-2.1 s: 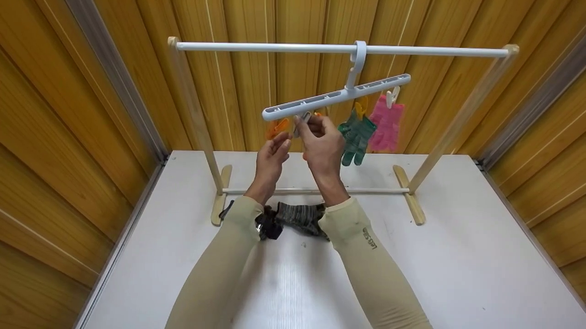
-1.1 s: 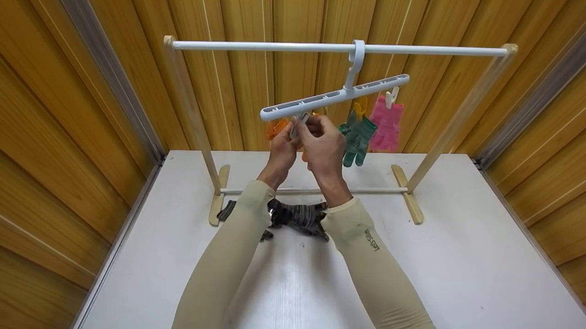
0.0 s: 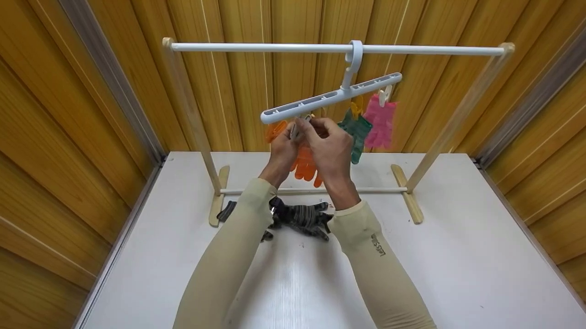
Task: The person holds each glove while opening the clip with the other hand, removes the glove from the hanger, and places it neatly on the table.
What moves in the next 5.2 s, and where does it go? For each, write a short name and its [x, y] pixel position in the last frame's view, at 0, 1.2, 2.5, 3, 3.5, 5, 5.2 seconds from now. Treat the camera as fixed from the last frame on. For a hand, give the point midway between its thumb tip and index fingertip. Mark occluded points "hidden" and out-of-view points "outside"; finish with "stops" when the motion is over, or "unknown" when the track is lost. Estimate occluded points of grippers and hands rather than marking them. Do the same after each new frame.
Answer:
orange glove: [305, 160] [309, 159] [306, 159] [306, 161] [305, 165] [324, 195] [328, 199]
left hand: [311, 129] [313, 128] [307, 130] [308, 131] [306, 137] [310, 175] [316, 182]
right hand: [308, 125] [322, 117] stops

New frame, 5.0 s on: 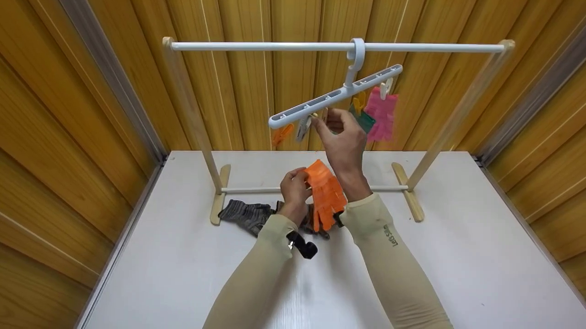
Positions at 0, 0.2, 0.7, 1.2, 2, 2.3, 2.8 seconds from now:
orange glove: [325, 193] [329, 197] [333, 196] [338, 202] stops
left hand: [310, 173] [316, 180] [329, 196] [339, 213] [342, 213] [343, 213] [335, 211]

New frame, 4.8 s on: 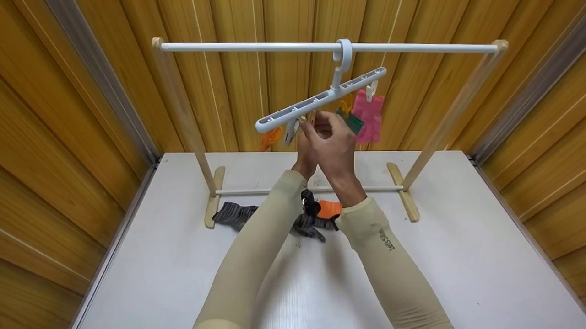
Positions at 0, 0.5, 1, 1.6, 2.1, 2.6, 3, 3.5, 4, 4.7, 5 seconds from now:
green glove: [353, 123] hidden hidden [323, 154] [329, 153] [326, 154] [330, 153] [334, 151] [334, 152] stops

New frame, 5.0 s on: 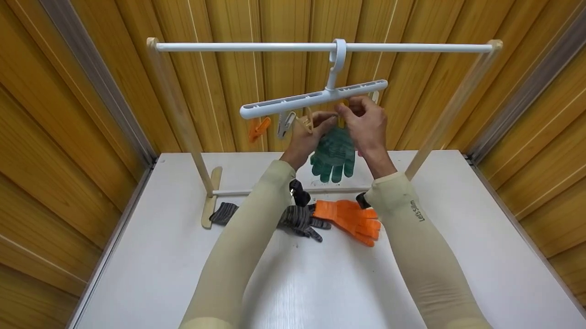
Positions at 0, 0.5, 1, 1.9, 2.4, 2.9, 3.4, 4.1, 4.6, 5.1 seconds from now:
green glove: [334, 154] [337, 155] [329, 160] [306, 173] [285, 202] [260, 218] [250, 231] [248, 239] stops
left hand: [340, 120] [340, 122] [333, 133] [295, 155] [266, 188] [239, 208] [224, 226] [217, 236] [213, 236] [213, 224]

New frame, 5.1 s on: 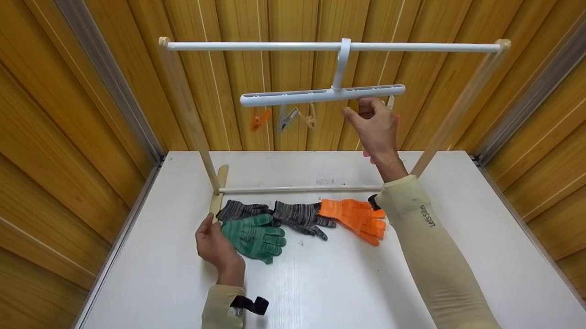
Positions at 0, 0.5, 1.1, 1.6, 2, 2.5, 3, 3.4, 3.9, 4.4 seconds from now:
green glove: [254, 238] [241, 232] stops
left hand: [219, 220] [274, 187] [331, 165] [344, 148] [347, 143] [351, 137] stops
right hand: [355, 110] [353, 112] [357, 113] [357, 113] [355, 113] [355, 113] [356, 113] [356, 114] [358, 111] [368, 111]

